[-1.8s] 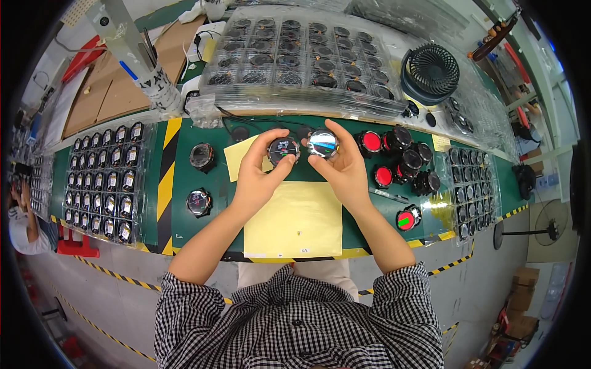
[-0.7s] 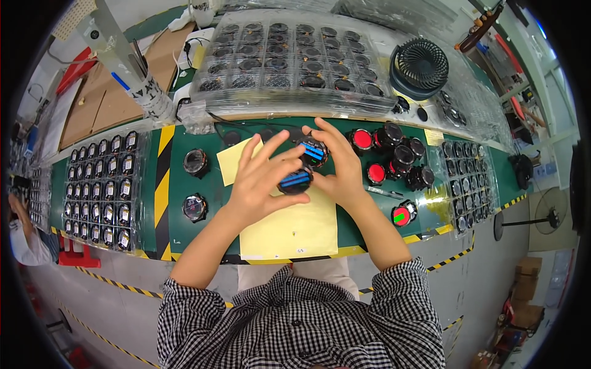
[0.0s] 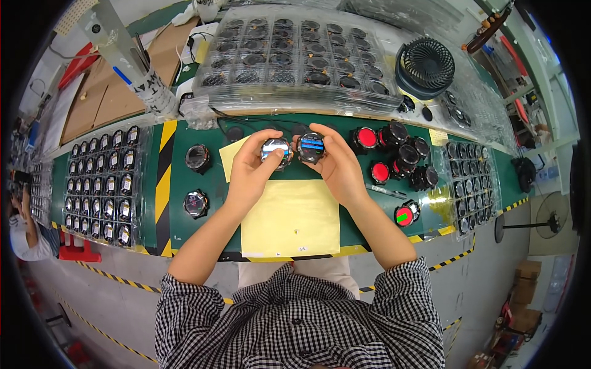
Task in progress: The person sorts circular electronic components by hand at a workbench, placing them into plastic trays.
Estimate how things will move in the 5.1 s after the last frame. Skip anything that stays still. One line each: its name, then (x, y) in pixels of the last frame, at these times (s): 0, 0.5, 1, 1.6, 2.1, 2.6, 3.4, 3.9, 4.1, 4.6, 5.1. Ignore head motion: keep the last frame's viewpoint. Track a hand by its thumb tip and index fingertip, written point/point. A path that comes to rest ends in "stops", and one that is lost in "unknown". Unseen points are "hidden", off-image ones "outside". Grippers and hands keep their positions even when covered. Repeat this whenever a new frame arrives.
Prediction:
left hand: (276, 148)/(281, 132) (277, 154)/(279, 130) (291, 162)/(284, 131) (285, 160)/(280, 129) (268, 138)/(287, 140) (287, 154)/(282, 131) (279, 154)/(281, 136) (269, 149)/(283, 139) (272, 149)/(282, 138) (267, 148)/(280, 136) (267, 148)/(281, 137)
right hand: (327, 137)/(312, 126) (312, 152)/(312, 124) (307, 155)/(315, 123) (305, 156)/(315, 122) (319, 139)/(303, 140) (307, 152)/(309, 126) (316, 149)/(305, 132) (320, 147)/(306, 136) stops

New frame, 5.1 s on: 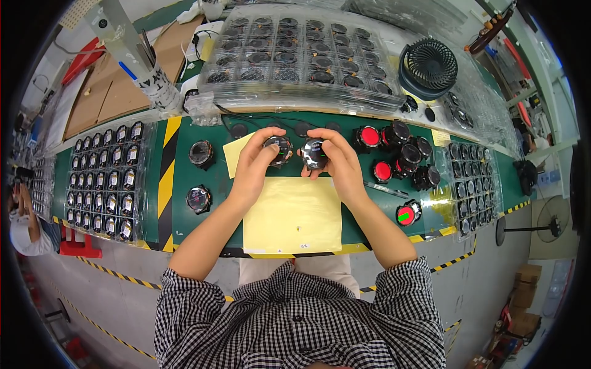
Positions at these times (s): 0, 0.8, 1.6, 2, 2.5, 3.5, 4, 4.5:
round black smartwatch body: (315, 153) (315, 153) (315, 153) (317, 148) (320, 143) (311, 164) (326, 143) (323, 143)
left hand: (271, 145)/(285, 134) (271, 147)/(283, 135) (268, 146)/(281, 133) (273, 151)/(284, 132) (294, 157)/(282, 120) (292, 163)/(290, 130) (287, 154)/(287, 128) (280, 148)/(282, 129)

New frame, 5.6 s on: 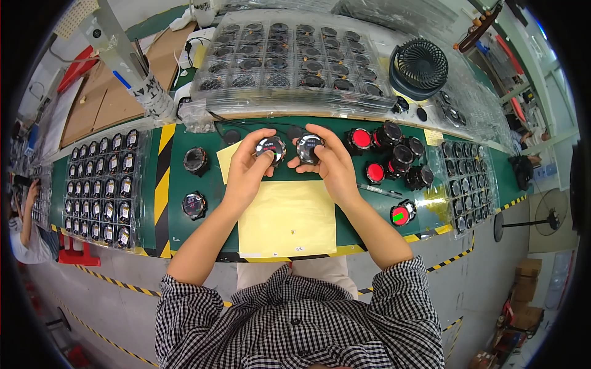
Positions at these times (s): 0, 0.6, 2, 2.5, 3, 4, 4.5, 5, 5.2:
round black smartwatch body: (271, 150) (270, 151) outside (210, 250) outside (278, 155) (276, 159) (273, 171) (275, 161)
round black smartwatch body: (310, 149) (313, 150) (311, 149) outside outside (317, 151) (320, 155) (324, 165) (314, 156)
left hand: (270, 154)/(274, 133) (269, 154)/(275, 133) outside (207, 280)/(181, 227) outside (276, 152)/(285, 138) (266, 144)/(280, 141) (259, 143)/(275, 155) (265, 144)/(281, 146)
right hand: (318, 148)/(307, 126) (315, 151)/(308, 129) (309, 156)/(307, 140) outside outside (326, 141)/(311, 131) (334, 136)/(314, 136) (342, 137)/(317, 146) (331, 143)/(309, 136)

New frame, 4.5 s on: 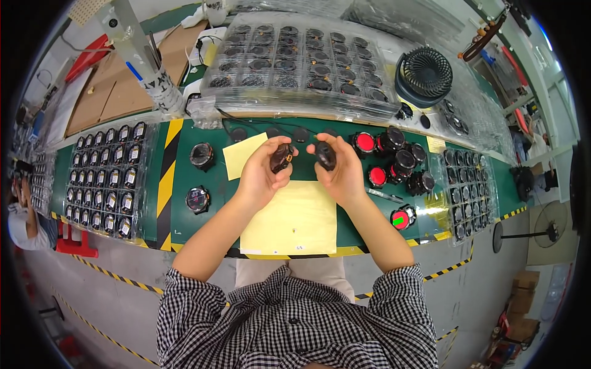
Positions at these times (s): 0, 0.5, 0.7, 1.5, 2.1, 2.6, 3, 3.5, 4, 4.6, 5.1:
round black smartwatch body: (282, 158) (279, 169) (280, 160) (277, 158) (273, 147) (274, 144) (279, 152) (288, 164) (291, 165) (289, 164) (294, 166)
round black smartwatch body: (325, 156) (328, 165) (319, 156) (316, 155) (310, 148) (312, 145) (313, 153) (310, 161) stops
left hand: (273, 143)/(286, 140) (267, 141)/(282, 153) (272, 142)/(287, 146) (297, 158)/(285, 141) (290, 155)/(277, 131) (287, 151)/(275, 126) (303, 164)/(284, 135) (307, 176)/(297, 145) (312, 183)/(302, 148) (309, 178)/(299, 144) (312, 178)/(301, 146)
right hand: (339, 138)/(319, 137) (347, 139)/(323, 147) (336, 145)/(315, 137) (336, 140)/(309, 134) (327, 144)/(309, 130) (329, 143)/(309, 129) (329, 145)/(307, 136) (321, 149)/(316, 144) (326, 148)/(321, 142) (327, 146)/(321, 139) (316, 167)/(315, 152)

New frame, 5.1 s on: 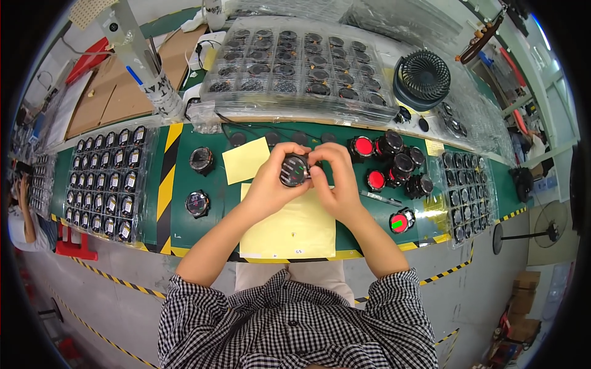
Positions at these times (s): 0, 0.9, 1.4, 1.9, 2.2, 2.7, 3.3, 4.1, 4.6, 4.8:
round black smartwatch body: (294, 170) (294, 171) (274, 154) (267, 154) (264, 159) (264, 162) (266, 165) (274, 157) stops
left hand: (312, 182)/(300, 150) (315, 183)/(301, 153) (295, 157)/(285, 142) (277, 151)/(279, 132) (249, 142)/(288, 125) (245, 144)/(291, 126) (246, 150)/(295, 129) (286, 160)/(283, 131) (288, 161)/(285, 132) (288, 161)/(287, 134)
right hand: (315, 170)/(314, 157) (329, 153)/(318, 139) (337, 144)/(316, 135) (332, 150)/(317, 131) (302, 182)/(323, 136) (300, 180)/(328, 135) (301, 181)/(328, 138) (331, 147)/(315, 130) stops

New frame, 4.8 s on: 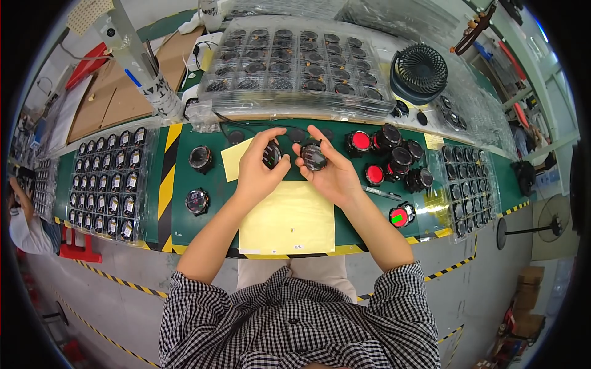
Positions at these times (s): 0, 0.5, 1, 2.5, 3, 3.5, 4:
left hand: (285, 158)/(282, 131) (269, 138)/(278, 133) (268, 151)/(277, 133) (282, 148)/(277, 137) (283, 146)/(279, 139) (285, 150)/(279, 142) (286, 153)/(276, 134)
right hand: (326, 141)/(310, 128) (326, 142)/(309, 138) (330, 144)/(310, 136) (330, 144)/(309, 137) (320, 153)/(308, 137) (324, 147)/(307, 136) (324, 146)/(312, 128)

